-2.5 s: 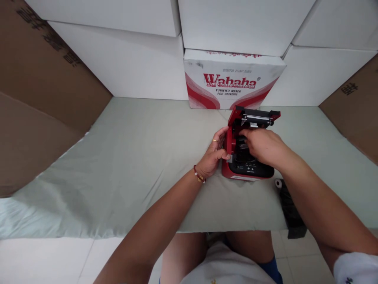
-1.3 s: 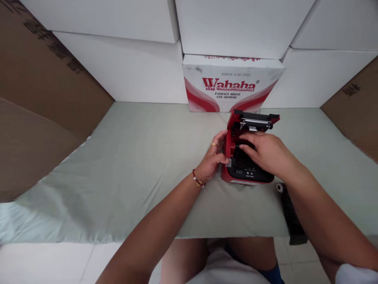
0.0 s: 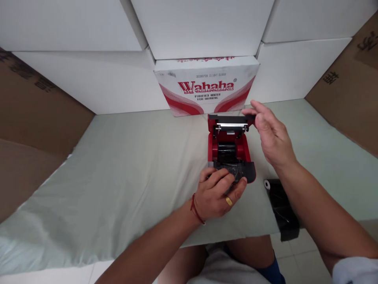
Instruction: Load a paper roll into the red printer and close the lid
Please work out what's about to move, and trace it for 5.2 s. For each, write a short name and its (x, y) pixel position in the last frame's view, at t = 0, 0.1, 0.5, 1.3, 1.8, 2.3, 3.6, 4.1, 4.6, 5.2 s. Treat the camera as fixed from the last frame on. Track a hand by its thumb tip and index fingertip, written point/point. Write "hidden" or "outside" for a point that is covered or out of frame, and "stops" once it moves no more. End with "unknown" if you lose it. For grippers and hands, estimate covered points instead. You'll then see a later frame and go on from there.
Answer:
black paper roll: (227, 151) (227, 151) (227, 151) (227, 151) (227, 151) (227, 151) hidden (255, 192) stops
black paper roll: (274, 185) (274, 185) (274, 185) (274, 185) (274, 185) (274, 185) (274, 185) (276, 189) (265, 162) (229, 148)
left hand: (238, 185)/(247, 183) (237, 185)/(247, 183) (231, 189)/(244, 181) (211, 162)/(201, 137) (212, 167)/(203, 131) (213, 167)/(210, 137) (201, 158)/(198, 156) (204, 162)/(203, 163) (201, 157)/(202, 158) (227, 188)/(234, 178)

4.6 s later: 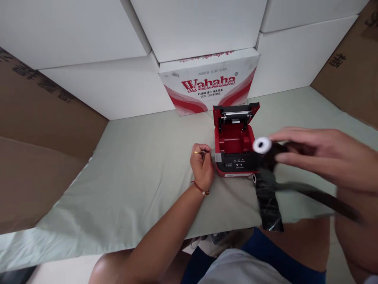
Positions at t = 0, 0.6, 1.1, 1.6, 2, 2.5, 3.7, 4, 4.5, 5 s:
black paper roll: (272, 148) (235, 140) stops
left hand: (208, 151)/(209, 151) (236, 178)/(242, 166) (241, 176)/(249, 172) (243, 176)/(250, 175) (244, 177)/(250, 176) (243, 179)/(251, 177) (221, 156)/(209, 123) (222, 157)/(207, 122) (221, 156)/(207, 125) (220, 153)/(214, 128)
right hand: (284, 162)/(273, 146) (238, 136)/(233, 134) (233, 131)/(233, 136) (264, 119)/(248, 107) (265, 147)/(251, 131) (261, 155)/(250, 136) (261, 175)/(241, 164) (256, 177)/(241, 166) (255, 168)/(245, 166) (237, 137)/(235, 141)

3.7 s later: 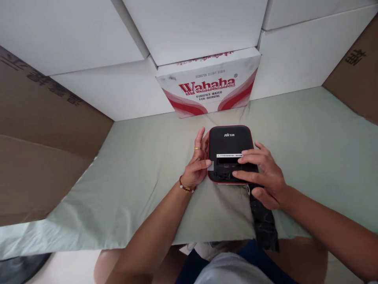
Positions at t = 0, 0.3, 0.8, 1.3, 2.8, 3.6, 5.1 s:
black paper roll: (258, 194) (258, 194) (258, 194) (258, 194) (258, 194) (242, 151) (230, 154)
black paper roll: (228, 150) (228, 150) (228, 150) (232, 147) (292, 183) stops
left hand: (213, 165)/(205, 128) (215, 165)/(203, 128) (214, 164)/(204, 130) (214, 161)/(210, 133) (194, 145)/(198, 145) (199, 155)/(201, 158) (236, 186)/(245, 178)
right hand: (253, 189)/(233, 175) (248, 190)/(232, 178) (246, 181)/(235, 179) (235, 143)/(233, 147) (284, 178)/(276, 170) (243, 153)/(234, 141) (258, 141)/(246, 129)

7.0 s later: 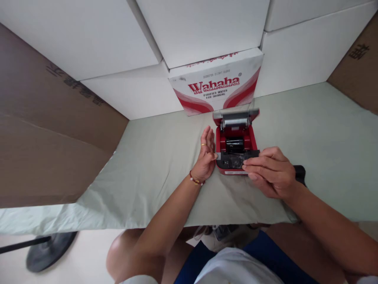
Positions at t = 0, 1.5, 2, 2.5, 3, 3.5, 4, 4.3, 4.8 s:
black paper roll: (234, 145) (283, 164) (266, 172) stops
black paper roll: (297, 173) hidden (292, 171) (260, 150) (236, 138) (233, 147) (233, 143) stops
left hand: (219, 155)/(209, 127) (218, 155)/(216, 132) (218, 154)/(216, 132) (218, 154)/(216, 133) (219, 153)/(217, 134) (229, 168)/(231, 158) (233, 172)/(240, 166) (233, 173)/(241, 167) (209, 156)/(210, 136)
right hand: (248, 173)/(241, 172) (283, 166)/(275, 162) (286, 170)/(281, 164) (260, 157)/(249, 146) (233, 136)/(231, 135) (228, 146)/(224, 147) (252, 110)/(245, 98) (260, 140)/(245, 134) (262, 143)/(245, 145)

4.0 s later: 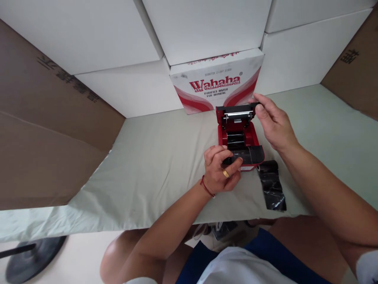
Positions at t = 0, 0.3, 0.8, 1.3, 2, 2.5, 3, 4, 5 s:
black paper roll: (268, 167) (268, 167) (268, 167) (268, 167) (268, 167) (268, 167) (268, 167) (268, 167) (237, 138)
black paper roll: (236, 139) (236, 139) (236, 139) (236, 139) (236, 139) (236, 139) (236, 139) (293, 171) (293, 171)
left hand: (236, 168)/(244, 162) (235, 169)/(245, 163) (213, 153)/(214, 133) (219, 150)/(218, 140) (221, 150)/(213, 124) (222, 153)/(217, 128) (223, 151)/(218, 128) (222, 152)/(218, 129) (229, 164)/(228, 147)
right hand: (255, 107)/(248, 96) (263, 137)/(248, 131) (265, 139)/(247, 142) (260, 145)/(246, 144) (250, 169)/(241, 163) (241, 136)/(242, 147) (239, 137)/(235, 135) (289, 158)/(285, 155) (237, 135)/(232, 129)

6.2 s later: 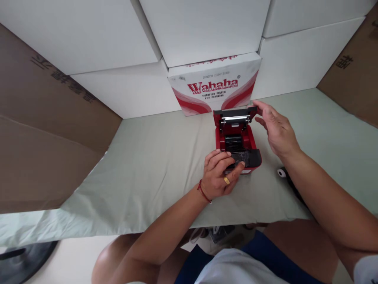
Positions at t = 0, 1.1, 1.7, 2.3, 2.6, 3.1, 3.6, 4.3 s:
black paper roll: (234, 143) hidden hidden (234, 142) (236, 143) (235, 131) (281, 148) (265, 161)
black paper roll: (286, 174) (286, 174) (286, 174) (286, 174) (286, 174) (286, 174) (286, 174) (298, 185)
left hand: (236, 172)/(249, 167) (224, 162)/(216, 139) (219, 154)/(207, 124) (220, 152)/(214, 129) (220, 153)/(216, 129) (220, 153)/(217, 129) stops
right hand: (264, 111)/(250, 101) (252, 175)/(240, 165) (249, 171)/(241, 165) (241, 139)/(235, 139) (237, 141)/(234, 140) (231, 132)/(231, 132) (280, 148)/(275, 147) (300, 190)/(293, 186)

